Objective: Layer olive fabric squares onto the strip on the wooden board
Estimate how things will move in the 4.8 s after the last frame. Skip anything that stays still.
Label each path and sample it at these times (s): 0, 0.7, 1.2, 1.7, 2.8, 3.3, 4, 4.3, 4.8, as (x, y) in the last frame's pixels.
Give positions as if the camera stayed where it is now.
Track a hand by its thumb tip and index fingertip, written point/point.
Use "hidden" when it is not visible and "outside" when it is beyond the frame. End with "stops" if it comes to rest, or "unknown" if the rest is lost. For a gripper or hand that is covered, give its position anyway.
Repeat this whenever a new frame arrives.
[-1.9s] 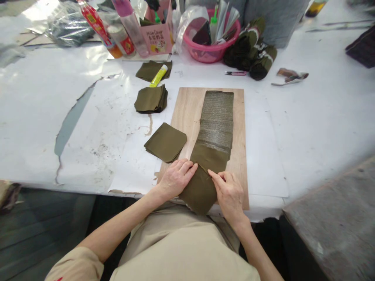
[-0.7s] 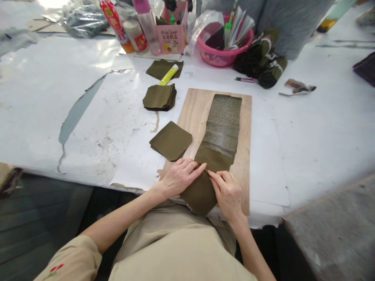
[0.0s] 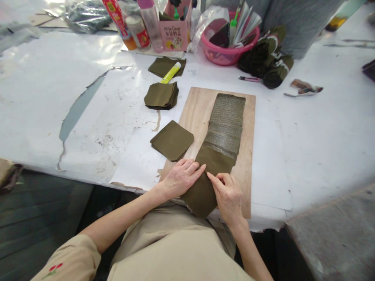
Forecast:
left hand: (197, 175)/(204, 166) (196, 174)/(203, 166) (196, 173)/(203, 166) (196, 175)/(204, 167) (199, 177)/(208, 171) (202, 179)/(211, 174) (205, 182)/(216, 179) (205, 182)/(217, 180) (206, 184)/(219, 183)
right hand: (214, 181)/(208, 174) (215, 181)/(208, 174) (216, 182)/(210, 174) (216, 182)/(210, 174) (220, 186)/(215, 178) (224, 189)/(217, 179) (229, 193)/(222, 184) (230, 194)/(222, 185) (232, 197)/(229, 188)

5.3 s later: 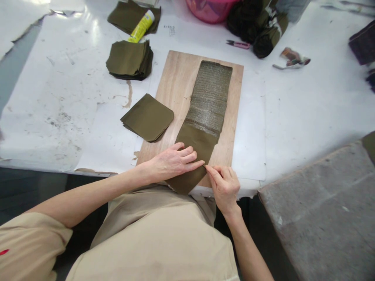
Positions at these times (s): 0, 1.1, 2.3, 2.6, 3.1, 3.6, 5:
olive fabric square: (187, 176) (188, 177) (182, 171) (182, 171) (188, 175) (191, 172) (190, 166)
left hand: (189, 164)/(202, 162) (191, 165)/(205, 165) (179, 151)/(180, 152) (179, 151)/(182, 150) (189, 156)/(189, 158) (177, 144)/(179, 145) (193, 151)/(193, 152)
right hand: (211, 172)/(206, 166) (219, 179)/(212, 170) (200, 161)/(203, 161) (200, 161)/(202, 166) (199, 161)/(196, 162) (202, 159)/(199, 163) (207, 152)/(202, 153)

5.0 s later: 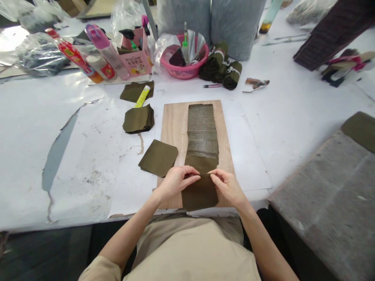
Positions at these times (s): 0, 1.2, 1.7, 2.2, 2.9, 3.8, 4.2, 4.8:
olive fabric square: (200, 191) (163, 156) (162, 157) (157, 158) stops
olive fabric square: (202, 165) (202, 165) (202, 165) (197, 175) (196, 175) (197, 176) (198, 178) (196, 190)
left hand: (199, 177)/(199, 177) (147, 150)/(149, 147) (163, 156)/(165, 151) (191, 169)/(193, 166) (192, 161)/(191, 155) (192, 163)/(192, 158) (192, 162)/(189, 161) (193, 169)/(194, 163)
right hand: (210, 175)/(207, 177) (210, 176)/(207, 173) (209, 165)/(206, 160) (204, 161)/(204, 160) (206, 163)/(203, 163) (208, 165)/(208, 168) (209, 167)/(212, 170) (212, 181)/(215, 182)

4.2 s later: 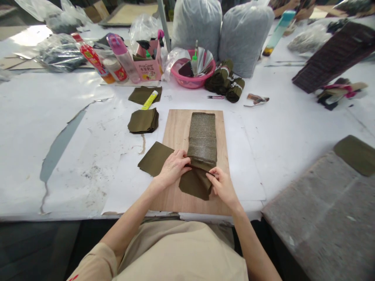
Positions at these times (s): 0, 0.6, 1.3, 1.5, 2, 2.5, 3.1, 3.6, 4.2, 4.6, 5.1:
olive fabric square: (196, 183) (193, 194) (192, 194) (192, 195) (193, 195) (193, 196) (194, 196) (193, 195) (195, 197) stops
left hand: (191, 167)/(188, 165) (191, 174)/(192, 169) (192, 174)/(196, 170) (192, 175)/(195, 171) (190, 176)/(194, 173) (190, 176)/(194, 173) (190, 180)/(196, 174) (187, 178)/(193, 170) (191, 182)/(196, 174) (193, 184)/(198, 177) (195, 185)/(201, 179)
right hand: (207, 173)/(210, 177) (208, 187)/(212, 189) (206, 182)/(204, 180) (206, 182)/(202, 178) (207, 184)/(200, 178) (207, 184)/(201, 177) (207, 184)/(200, 178) (207, 183)/(200, 177) (207, 183)/(200, 177) (209, 185)/(205, 181) (210, 187)/(206, 182)

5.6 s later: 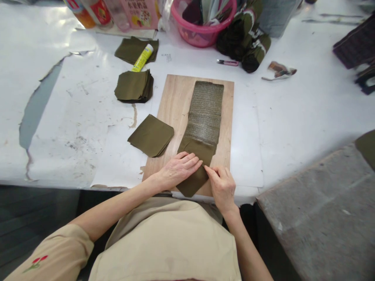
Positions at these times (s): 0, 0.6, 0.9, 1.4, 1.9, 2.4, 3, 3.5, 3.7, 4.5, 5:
olive fabric square: (192, 180) (193, 180) (193, 180) (193, 180) (193, 180) (194, 180) (192, 178) (189, 176) (188, 175) (187, 175) (154, 135)
left hand: (193, 168)/(202, 163) (194, 168)/(203, 164) (195, 169)/(205, 165) (196, 170)/(206, 167) (197, 172)/(207, 170) (197, 173)/(209, 171) (191, 166)/(200, 162) (185, 158)/(185, 155) (185, 158)/(184, 157) (188, 159)/(189, 164) (140, 126)/(144, 124)
right hand: (210, 173)/(205, 166) (212, 175)/(207, 169) (211, 175)/(207, 169) (213, 176)/(209, 173) (214, 177)/(210, 172) (218, 183)/(212, 174) (215, 181)/(208, 172) (207, 169)/(208, 165) (201, 164)/(206, 168) (207, 162)/(206, 165) (205, 163)/(205, 164)

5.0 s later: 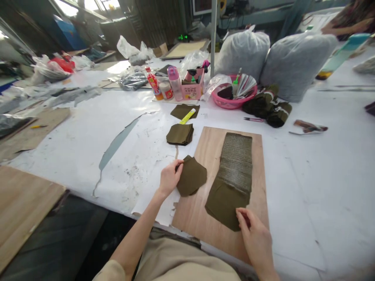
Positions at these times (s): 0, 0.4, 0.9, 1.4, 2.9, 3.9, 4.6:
olive fabric square: (226, 205) (226, 205) (226, 205) (226, 205) (227, 202) (254, 211) (235, 222)
left hand: (182, 166)/(184, 164) (177, 163)/(180, 160) (176, 166)/(178, 163) (182, 170)/(180, 166) (204, 208)/(206, 207) (218, 203)/(223, 191) (213, 197)/(217, 197)
right hand: (239, 213)/(237, 214) (238, 214)/(237, 213) (239, 213)/(236, 214) (238, 197)/(236, 193) (222, 218)/(218, 220) (262, 228)/(260, 228) (220, 237)/(217, 237)

